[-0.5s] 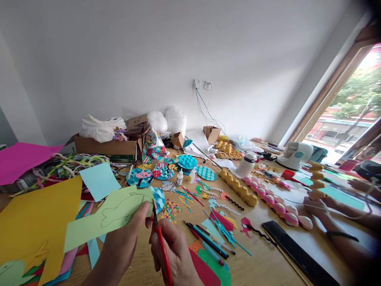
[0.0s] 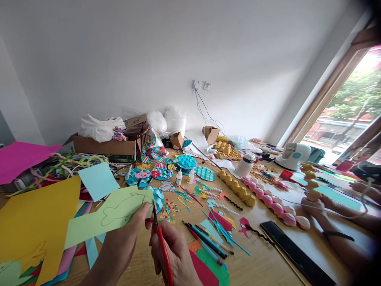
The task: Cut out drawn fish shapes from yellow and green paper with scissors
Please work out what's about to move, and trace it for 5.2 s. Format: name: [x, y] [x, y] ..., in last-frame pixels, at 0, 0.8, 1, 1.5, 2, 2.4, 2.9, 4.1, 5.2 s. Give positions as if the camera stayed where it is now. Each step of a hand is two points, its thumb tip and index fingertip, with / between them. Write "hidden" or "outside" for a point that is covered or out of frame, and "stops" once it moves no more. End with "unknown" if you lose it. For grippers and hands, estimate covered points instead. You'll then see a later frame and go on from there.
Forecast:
light green paper with fish outline: [117, 211] [120, 208] [122, 210] [124, 206] [126, 206] [127, 206] [128, 205] [131, 204] [132, 206]
left hand: [146, 202]/[143, 222] [151, 202]/[149, 221] [156, 204]/[148, 226] [154, 206]/[152, 220] [157, 207]/[152, 224] [155, 210]/[152, 229] [156, 209]/[154, 229] [154, 212]/[153, 228] [155, 210]/[155, 225]
right hand: [153, 227]/[157, 251] [157, 234]/[156, 253] [157, 234]/[154, 250] [158, 233]/[163, 256] [159, 235]/[160, 256] [155, 237]/[163, 259] [156, 237]/[160, 259] [156, 242]/[164, 260] [157, 238]/[161, 260]

